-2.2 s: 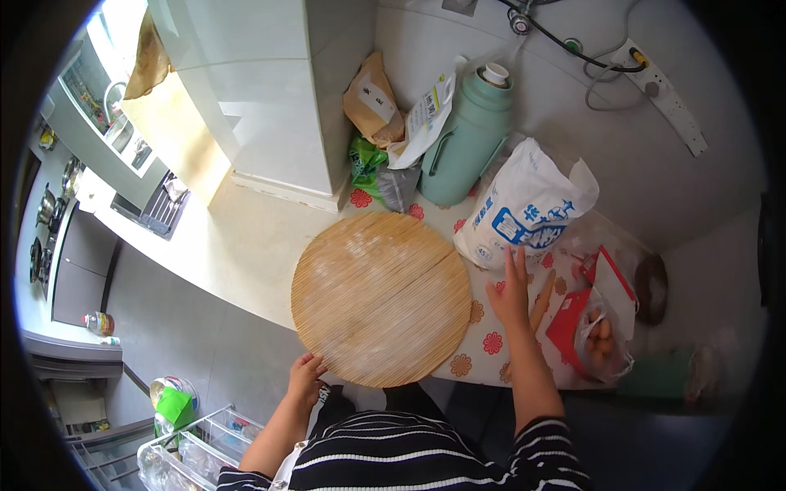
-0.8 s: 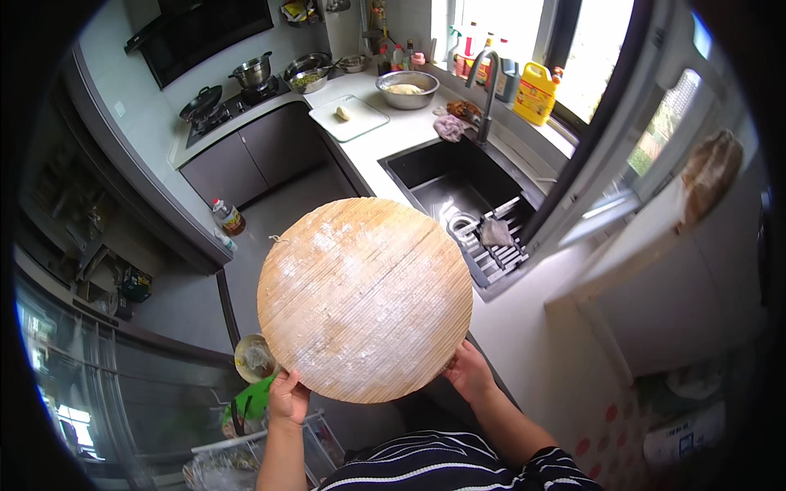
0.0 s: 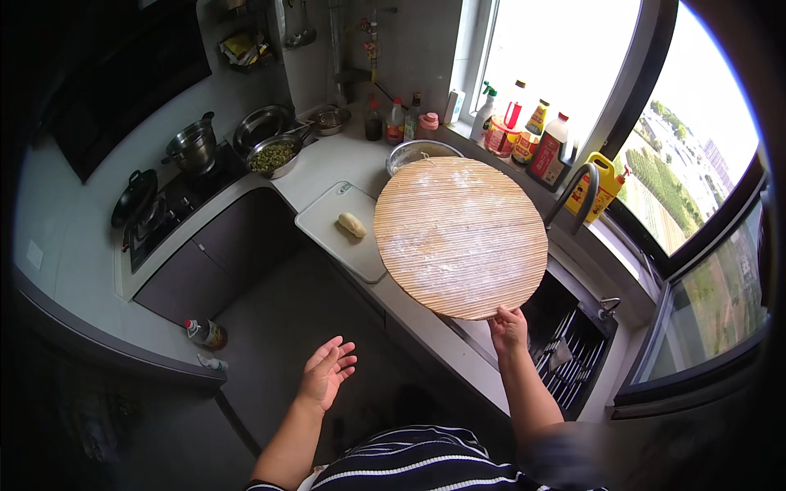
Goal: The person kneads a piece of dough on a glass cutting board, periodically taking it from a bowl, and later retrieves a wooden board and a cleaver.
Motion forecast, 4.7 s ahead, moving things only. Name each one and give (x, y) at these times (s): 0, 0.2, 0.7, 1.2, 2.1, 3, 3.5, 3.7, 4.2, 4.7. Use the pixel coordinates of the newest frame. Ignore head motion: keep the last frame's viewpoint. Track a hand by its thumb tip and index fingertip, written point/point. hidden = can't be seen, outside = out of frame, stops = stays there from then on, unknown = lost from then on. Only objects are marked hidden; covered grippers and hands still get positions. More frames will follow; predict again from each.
round bamboo board: (461, 236) (453, 202) (437, 182) stops
white plastic cutting board: (664, 380) (664, 380) (664, 380) (664, 380) (664, 380) (664, 380) (664, 380) (664, 380) (664, 380) (688, 359)
window sash with white handle: (706, 301) (706, 301) (706, 301) (706, 301) (706, 301) (706, 301) (728, 294) (727, 285) (723, 244) (722, 237)
left hand: (336, 347)/(341, 339) (330, 294)/(336, 291) (336, 219)/(341, 222) (345, 237)/(357, 222) (366, 253)/(378, 236) (588, 460)/(601, 452) (675, 426)/(688, 394) (675, 418)/(681, 390) (669, 365)/(671, 343) (689, 374)/(696, 353)
right hand: (500, 307)/(502, 297) (486, 265)/(489, 258) (486, 235)/(484, 232) (392, 256)/(401, 252) (375, 263)/(392, 257) (626, 465)/(626, 465) (699, 410)/(697, 409) (708, 383)/(706, 382) (725, 315)/(722, 310) (720, 320)/(722, 314)

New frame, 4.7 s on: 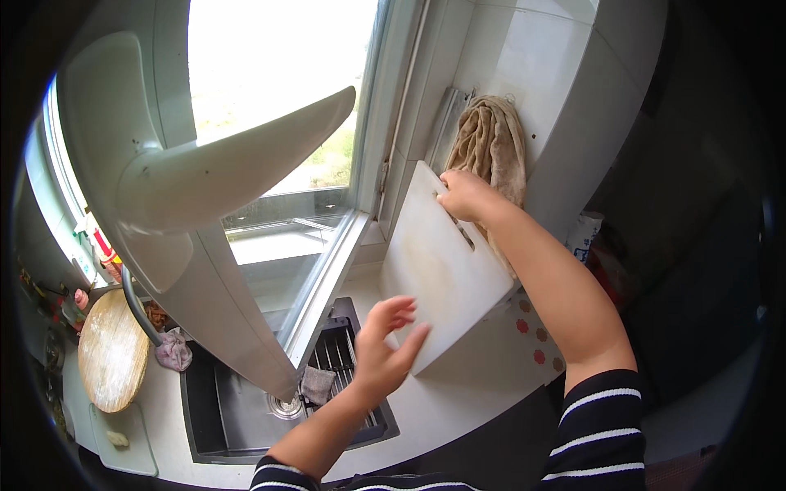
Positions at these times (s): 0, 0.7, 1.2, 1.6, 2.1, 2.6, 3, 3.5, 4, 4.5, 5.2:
cleaver with wooden handle: (447, 129) (447, 129) (444, 138) (441, 143) (444, 143) (495, 95) (561, 145) (531, 182) (541, 317) (576, 336) (200, 450)
white plastic cutting board: (440, 270) (385, 268) (381, 271) (387, 272) (401, 277) (427, 288) (464, 285) (549, 388) (549, 388) hidden hidden
window sash with white handle: (258, 166) (258, 166) (258, 166) (258, 166) (258, 166) (258, 166) (258, 166) (258, 166) (260, 154) (349, 186) (288, 269)
left hand: (427, 328)/(412, 297) (452, 302)/(435, 272) (413, 230)/(385, 205) (389, 216)/(383, 206) (381, 208)/(388, 203) (440, 235)/(424, 201) (498, 238)/(483, 201) (408, 320)/(400, 299) (124, 291)/(152, 300) (228, 366)/(281, 385) (192, 454)/(200, 456)
right hand: (441, 196)/(443, 182) (414, 191)/(418, 182) (413, 190)/(425, 192) (409, 180)/(411, 192) (415, 168)/(414, 184) (469, 156)/(469, 169) (530, 217)/(530, 228) (484, 258)/(484, 264) (422, 412)/(419, 400) (448, 432)/(461, 405) (274, 471)/(293, 463)

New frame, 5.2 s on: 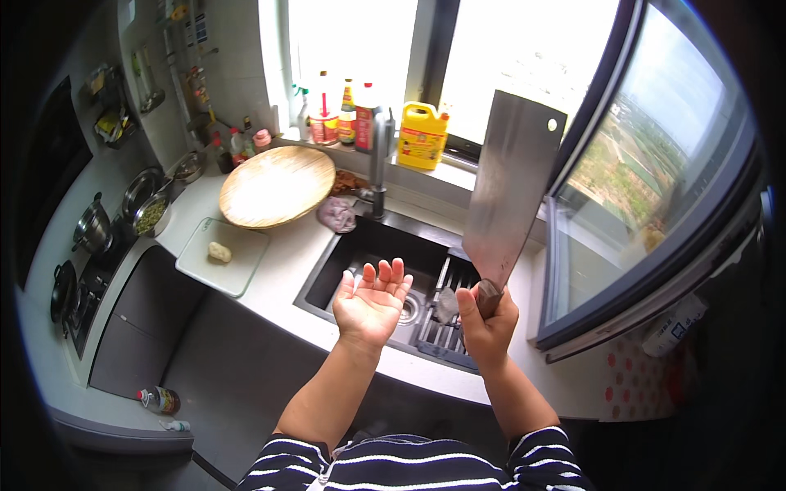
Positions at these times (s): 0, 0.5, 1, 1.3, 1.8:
cleaver with wooden handle: (510, 196) (274, 189) (241, 262) (239, 264) (290, 169)
left hand: (350, 270)/(369, 269) (208, 269)/(223, 267) (211, 267)/(210, 250) (228, 268)/(235, 249) (224, 255)/(229, 243)
right hand: (455, 296)/(469, 301) (250, 262)/(266, 263) (260, 278)/(263, 271) (253, 281)/(259, 275) (287, 192)/(296, 183)

